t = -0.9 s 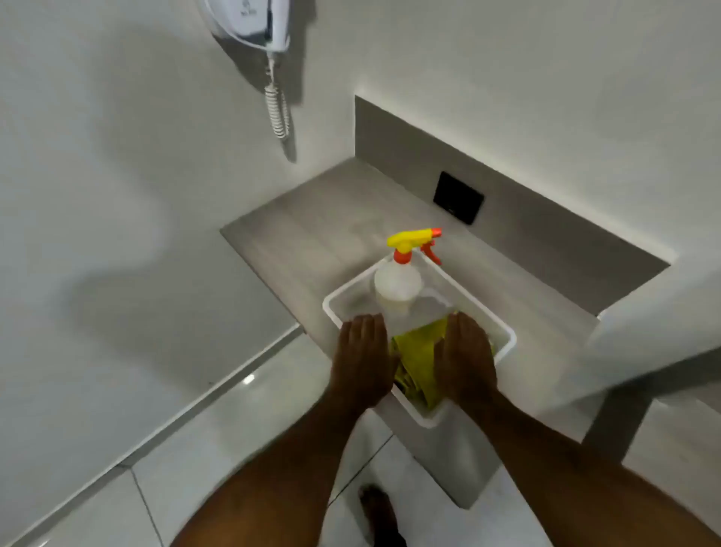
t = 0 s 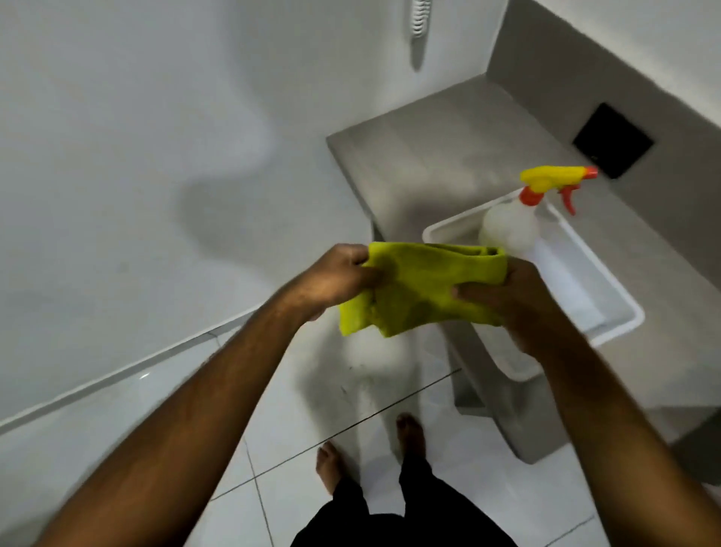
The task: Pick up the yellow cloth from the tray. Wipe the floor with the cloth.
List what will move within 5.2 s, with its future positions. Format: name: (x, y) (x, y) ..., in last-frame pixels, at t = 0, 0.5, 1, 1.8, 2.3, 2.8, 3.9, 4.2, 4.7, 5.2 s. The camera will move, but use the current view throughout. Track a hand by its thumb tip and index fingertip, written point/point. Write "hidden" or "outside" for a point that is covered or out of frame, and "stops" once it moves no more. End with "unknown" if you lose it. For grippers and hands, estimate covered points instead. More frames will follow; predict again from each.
yellow cloth: (421, 286) (317, 380) (354, 404) (365, 390) (374, 390) (372, 390) (337, 402) (346, 391) (385, 382) (345, 371)
left hand: (381, 278)/(381, 278) (297, 382)/(294, 388) (337, 409)/(337, 410) (318, 426)/(296, 389) stops
right hand: (452, 290)/(449, 262) (334, 375)/(337, 367) (368, 399)/(369, 392) (363, 376)/(375, 364) (365, 380)/(364, 364) (363, 380)/(366, 364) (325, 406)/(310, 400) (346, 375)/(359, 366) (380, 369)/(388, 356) (334, 364)/(334, 349)

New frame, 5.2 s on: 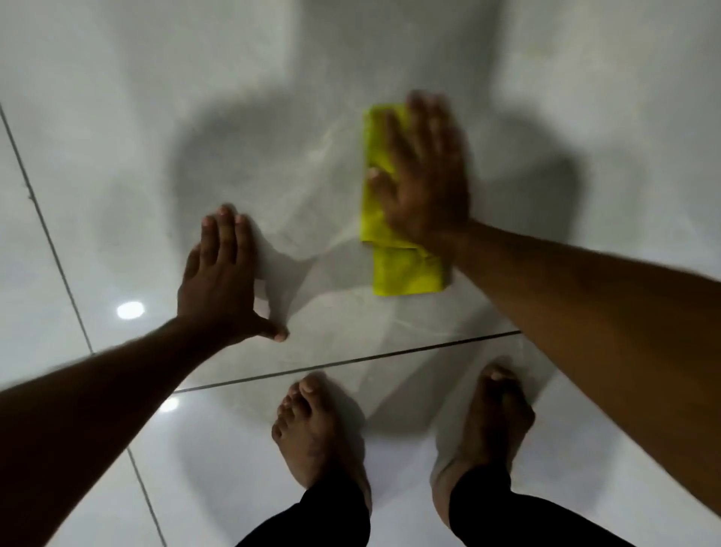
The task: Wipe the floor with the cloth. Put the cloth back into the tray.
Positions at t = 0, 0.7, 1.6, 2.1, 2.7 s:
yellow cloth: (406, 201) (410, 344) hidden hidden hidden
left hand: (291, 342)/(239, 214) (318, 353)/(270, 252) unknown
right hand: (378, 172)/(390, 119) (449, 329)/(465, 309) unknown

